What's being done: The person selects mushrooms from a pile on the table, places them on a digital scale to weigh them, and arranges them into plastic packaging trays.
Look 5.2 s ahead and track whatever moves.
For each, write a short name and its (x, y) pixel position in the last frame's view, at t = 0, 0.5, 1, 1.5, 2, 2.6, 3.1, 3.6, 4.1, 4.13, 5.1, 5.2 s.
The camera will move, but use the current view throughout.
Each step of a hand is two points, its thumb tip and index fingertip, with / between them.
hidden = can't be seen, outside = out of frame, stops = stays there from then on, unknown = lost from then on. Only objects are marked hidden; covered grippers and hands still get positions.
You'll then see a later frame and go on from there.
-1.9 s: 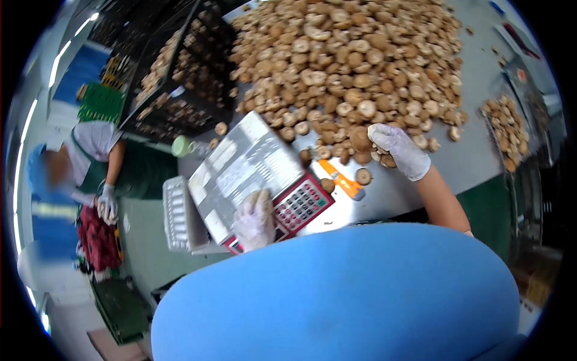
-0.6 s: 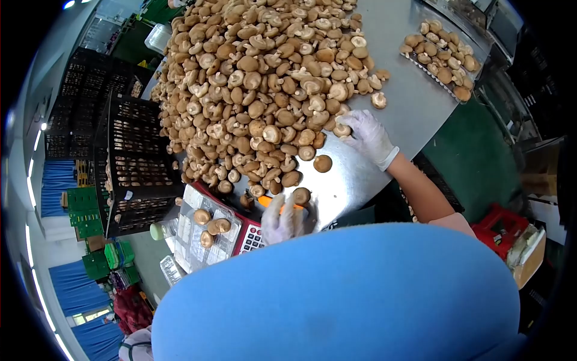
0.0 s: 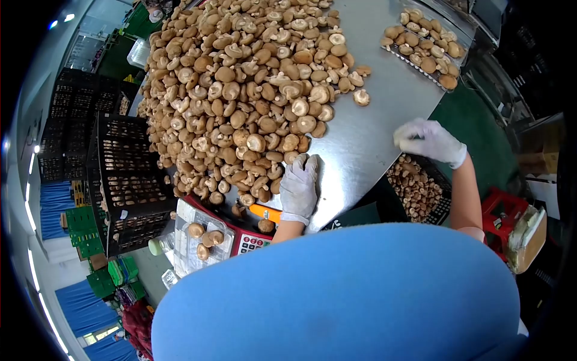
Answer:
handful of brown mushrooms: (305, 162) (306, 178) (335, 189) (319, 200) (313, 194) (312, 203) (299, 210) (294, 231) (269, 224) (270, 225) (283, 240) (282, 242)
brown shiitake mushroom: (403, 140) (378, 110) (344, 175) hidden hidden hidden hidden hidden hidden hidden hidden hidden
brown shiitake mushroom: hidden hidden (302, 126) (303, 124) (314, 160) (306, 173) (295, 204) hidden hidden hidden hidden hidden
brown shiitake mushroom: (256, 143) (256, 143) (256, 143) (256, 143) (256, 143) (256, 143) (256, 143) (254, 141) (266, 192) (267, 205) hidden hidden
handful of brown mushrooms: hidden hidden hidden hidden hidden hidden hidden hidden hidden hidden (254, 158) (266, 161)
left hand: (312, 173)/(313, 156) (296, 183)/(303, 164) (346, 199)/(338, 174) (331, 201)/(329, 186) (300, 186)/(312, 177) (301, 183)/(311, 174) (304, 203)/(303, 195) (300, 229)/(303, 212) (257, 222)/(265, 199) (258, 222)/(265, 200) (295, 240)/(285, 221) (291, 241)/(286, 223)
right hand: (404, 147)/(398, 140) (376, 119)/(369, 101) (339, 187)/(330, 164) (318, 133)/(306, 110) (307, 171)/(302, 164) (306, 177)/(298, 166) (299, 202)/(291, 194) (262, 146)/(244, 144) (268, 204)/(253, 194) (271, 212)/(255, 203) (244, 161)/(234, 159) (241, 164)/(243, 166)

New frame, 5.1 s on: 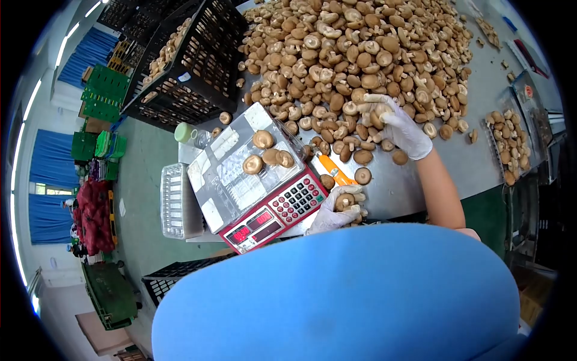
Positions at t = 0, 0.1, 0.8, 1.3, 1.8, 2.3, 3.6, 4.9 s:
handful of brown mushrooms: (346, 204) (345, 205) (331, 213) (231, 186) stops
handful of brown mushrooms: (375, 119) (377, 130) (345, 151) (240, 183) (257, 165) stops
handful of brown mushrooms: hidden hidden hidden hidden (357, 165) (371, 166) (409, 160) hidden
handful of brown mushrooms: hidden hidden hidden hidden hidden (339, 161) (376, 143) (332, 150)
left hand: (358, 210)/(358, 189) (356, 209)/(356, 191) (342, 220)/(339, 199) (225, 189)/(214, 167) (253, 181)/(224, 160) (347, 178)/(349, 156) (383, 157)/(384, 136) (340, 167)/(337, 155)
right hand: (383, 114)/(366, 106) (370, 114)/(361, 118) (346, 158)/(331, 140) (247, 195)/(226, 177) (357, 143)/(347, 121) (372, 178)/(365, 167) (408, 166)/(412, 148) (426, 137)/(409, 138)

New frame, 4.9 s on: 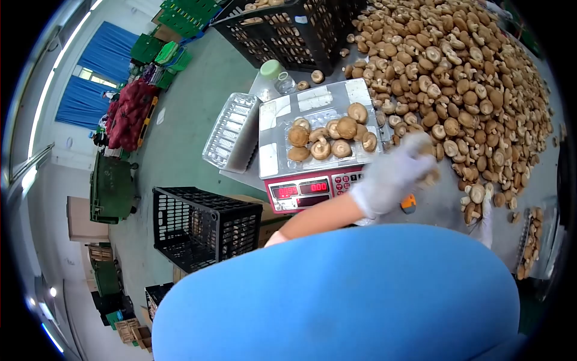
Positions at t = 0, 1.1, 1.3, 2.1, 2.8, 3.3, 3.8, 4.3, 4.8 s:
handful of brown mushrooms: (426, 161) (320, 129) (320, 129) hidden hidden hidden hidden hidden hidden
left hand: (422, 180)/(427, 167) (279, 99)/(280, 93) (274, 114)/(277, 98) (309, 125)/(310, 112) (305, 131)/(302, 109) (292, 129)/(289, 108) (249, 131)/(249, 116) (325, 144)/(315, 110) (314, 145)/(298, 112)
right hand: (489, 195)/(475, 187) (462, 286)/(465, 291) (460, 279)/(461, 284) (340, 149)/(331, 116) (345, 130)/(349, 114) (360, 129)/(363, 107) (424, 191)/(426, 183) (427, 189)/(432, 182) (424, 159)/(430, 136)

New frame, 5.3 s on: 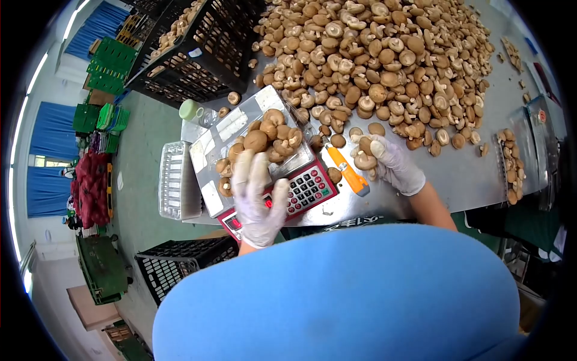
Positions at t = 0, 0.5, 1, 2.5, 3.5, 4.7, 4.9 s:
handful of brown mushrooms: (366, 153) (347, 175) (229, 183) (232, 173) stops
brown shiitake mushroom: hidden hidden hidden hidden hidden (335, 116) (301, 112)
left hand: (284, 182)/(260, 156) (346, 202)/(353, 182) (240, 190)/(223, 169) (184, 198)/(170, 189) (217, 178)/(204, 161) (205, 190)/(192, 175) (206, 193)/(191, 178)
right hand: (371, 147)/(356, 142) (353, 157)/(336, 165) (278, 124)/(279, 110) (375, 134)/(372, 127) (368, 129)/(365, 115) (339, 115)/(332, 112) (306, 118)/(300, 97)

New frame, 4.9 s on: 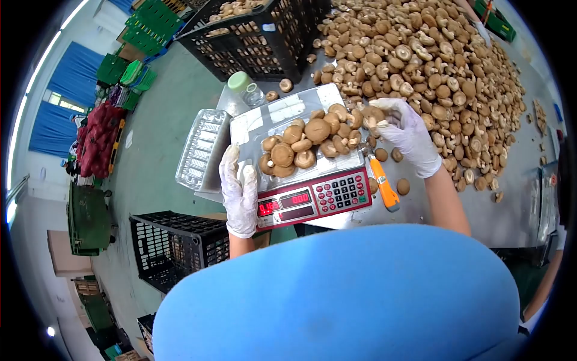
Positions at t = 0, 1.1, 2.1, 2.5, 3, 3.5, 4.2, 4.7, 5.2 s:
clear plastic tray: (310, 142) (310, 142) (310, 142) (310, 142) (310, 142) (310, 142) (317, 146) (432, 189) (482, 242)
brown shiitake mushroom: (372, 117) (355, 113) (362, 144) (361, 140) (364, 139) hidden hidden hidden hidden
left hand: (249, 169)/(237, 149) (245, 169)/(231, 151) (243, 169)/(229, 150) (243, 169)/(229, 152) (245, 168)/(232, 150) (245, 170)/(231, 152) (266, 174)/(254, 153) (377, 195)/(376, 155) (472, 228)/(477, 204)
right hand: (377, 125)/(374, 103) (359, 103)/(358, 85) (359, 157)/(362, 133) (359, 153)/(360, 138) (364, 150)/(363, 144) (390, 137)/(390, 129) (373, 133)/(370, 131) (472, 206)/(470, 199) (492, 270)/(492, 267)

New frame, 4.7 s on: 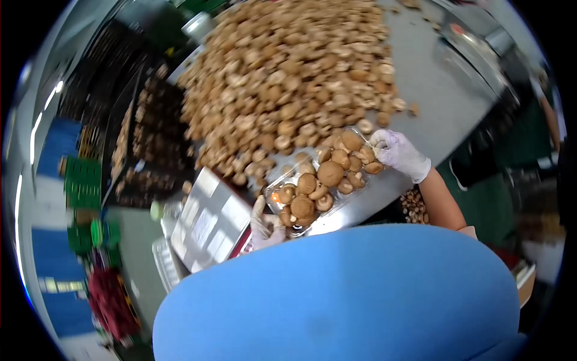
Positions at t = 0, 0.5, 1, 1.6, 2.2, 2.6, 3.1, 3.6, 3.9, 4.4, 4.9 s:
clear plastic tray: (325, 179) (438, 155) (461, 115) (459, 101) (459, 101) (459, 101) (459, 101) (459, 101) hidden hidden hidden
clear plastic tray: hidden hidden hidden (169, 272) (170, 264) (162, 256) (213, 231) (208, 225) (210, 227) (218, 223) (216, 223)
handful of brown mushrooms: hidden hidden hidden hidden hidden hidden (261, 160) (253, 168) (201, 216) (223, 207) (223, 207)
small bunch of brown mushrooms: hidden hidden hidden hidden hidden hidden (306, 193) (306, 193) (306, 193) (305, 193) (287, 215)
left hand: (282, 224)/(258, 197) (403, 165)/(392, 140) (301, 191)/(293, 171) (169, 267)/(165, 266) (178, 270)/(176, 271) (164, 268)/(162, 268) (217, 269)/(205, 258) (220, 262)/(205, 255) (225, 256)/(216, 248) stops
right hand: (376, 153)/(371, 148) (470, 165)/(469, 163) (485, 138)/(482, 137) (408, 129)/(405, 121) (383, 155)/(382, 150) (330, 172)/(321, 160) (266, 171)/(259, 162) (250, 174)/(237, 163) (198, 216)/(194, 215) (296, 194)/(288, 188) (283, 218)/(279, 210)

